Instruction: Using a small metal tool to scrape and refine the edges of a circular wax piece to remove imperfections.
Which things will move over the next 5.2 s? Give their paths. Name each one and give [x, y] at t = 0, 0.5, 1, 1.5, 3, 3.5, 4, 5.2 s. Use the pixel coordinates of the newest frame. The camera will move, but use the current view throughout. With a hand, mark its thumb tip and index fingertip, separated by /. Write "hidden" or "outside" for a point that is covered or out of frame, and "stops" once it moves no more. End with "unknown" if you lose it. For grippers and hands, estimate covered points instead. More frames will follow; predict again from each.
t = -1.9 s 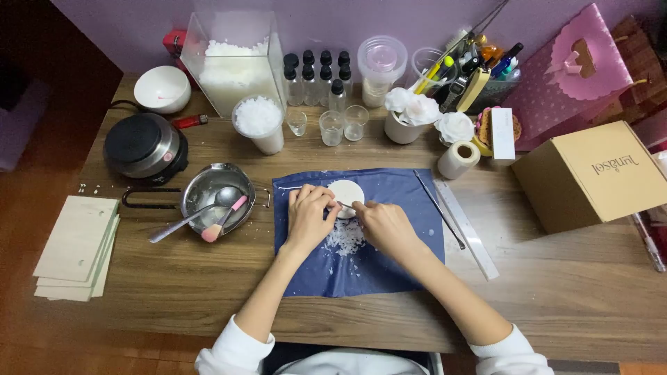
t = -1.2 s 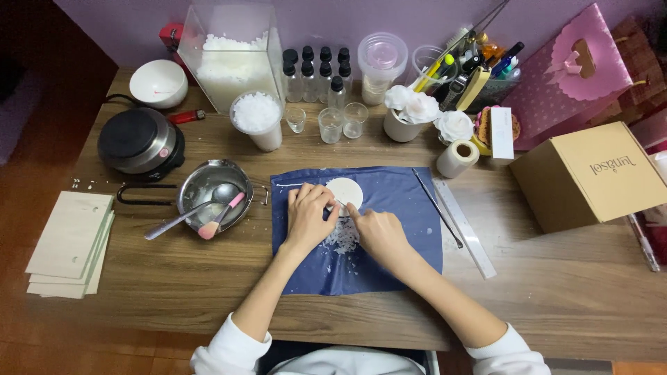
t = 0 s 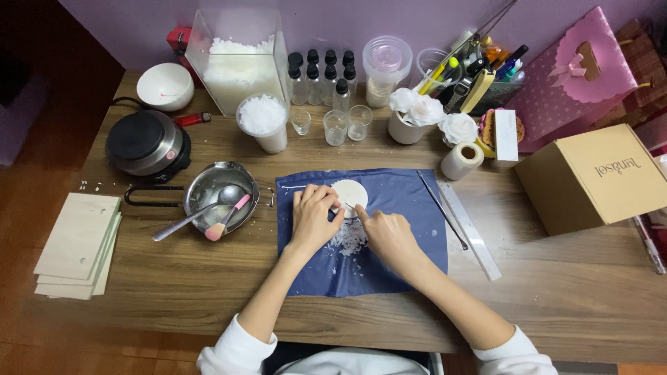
right hand: [381, 234]/[361, 209] [378, 231]/[358, 210] [373, 226]/[356, 209] [366, 224]/[354, 210] [380, 220]/[361, 211] [380, 221]/[358, 207] [372, 220]/[358, 211] [358, 216]/[356, 211]

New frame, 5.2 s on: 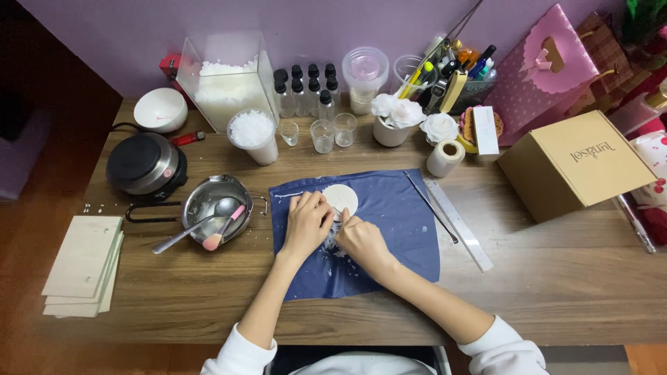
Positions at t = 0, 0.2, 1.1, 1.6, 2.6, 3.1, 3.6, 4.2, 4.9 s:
small metal scraping tool: [340, 219] [340, 211] [341, 211] [341, 212] [340, 221] [341, 215] [342, 212] [341, 217] [347, 207]
right hand: [350, 219]/[348, 214] [359, 224]/[352, 215] [369, 224]/[350, 212] [367, 225]/[349, 213] [361, 226]/[347, 215] [368, 223]/[349, 212] [371, 230]/[351, 213] [358, 225]/[347, 214] [373, 224]/[354, 206]

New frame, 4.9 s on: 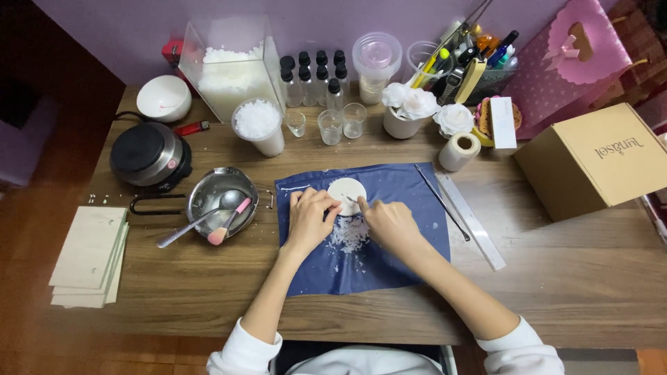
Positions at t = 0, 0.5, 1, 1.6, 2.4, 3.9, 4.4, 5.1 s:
small metal scraping tool: [353, 201] [349, 211] [347, 214] [347, 212] [348, 208] [346, 214] stops
right hand: [380, 219]/[361, 200] [373, 227]/[358, 210] [362, 230]/[352, 211] [363, 227]/[353, 211] [374, 222]/[357, 208] [362, 225]/[352, 213] [361, 230]/[352, 211] [362, 232]/[350, 211]

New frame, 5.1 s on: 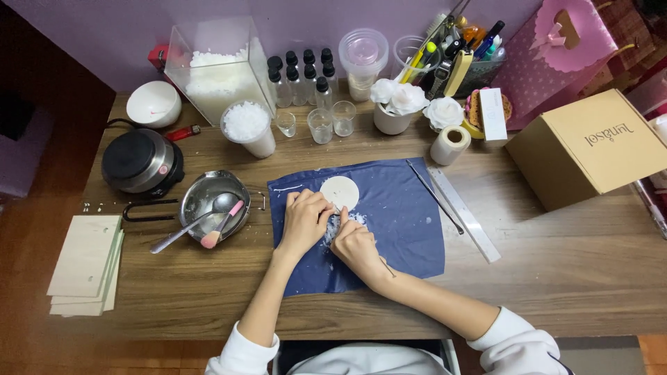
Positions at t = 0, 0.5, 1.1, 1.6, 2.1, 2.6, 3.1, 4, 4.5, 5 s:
right hand: [356, 230]/[344, 208] [354, 229]/[344, 209] [368, 215]/[353, 207] [368, 216]/[352, 209] [368, 215]/[356, 208] [363, 222]/[350, 211] [358, 225]/[348, 210] [370, 228]/[355, 207] [359, 223]/[349, 212] [367, 224]/[354, 209]

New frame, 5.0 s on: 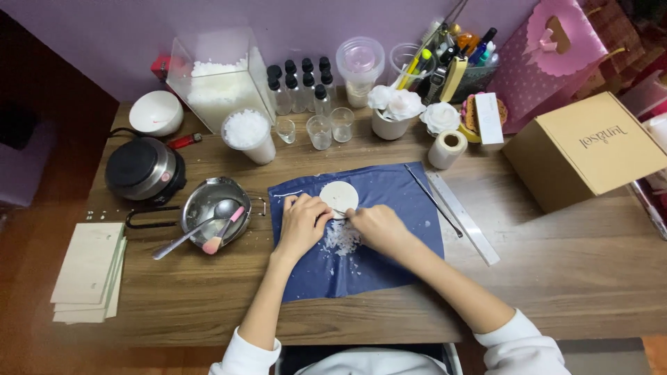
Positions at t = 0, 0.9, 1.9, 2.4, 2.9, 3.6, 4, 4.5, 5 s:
small metal scraping tool: [342, 214] [339, 214] [346, 206] [348, 204] [356, 221] [340, 207] [339, 211] stops
right hand: [366, 228]/[354, 213] [367, 227]/[350, 215] [376, 217]/[357, 204] [372, 210]/[360, 205] [374, 223]/[365, 220] [371, 218]/[352, 208] [372, 219]/[351, 209] [372, 218]/[352, 208] [374, 226]/[352, 210]

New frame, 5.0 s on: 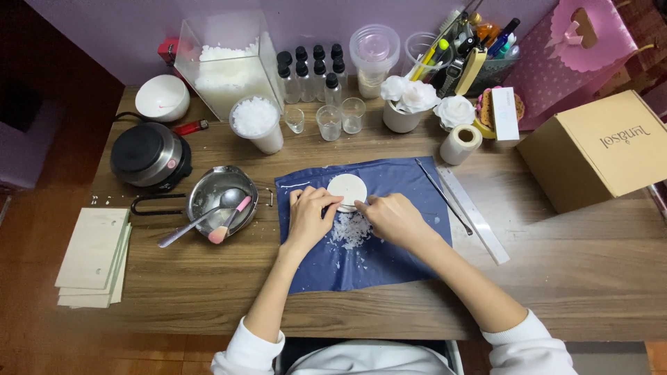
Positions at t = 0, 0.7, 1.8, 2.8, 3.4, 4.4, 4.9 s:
right hand: [382, 221]/[361, 204] [385, 209]/[366, 199] [369, 221]/[360, 210] [364, 223]/[357, 207] [375, 217]/[367, 211] [367, 223]/[359, 211] [363, 223]/[357, 208]

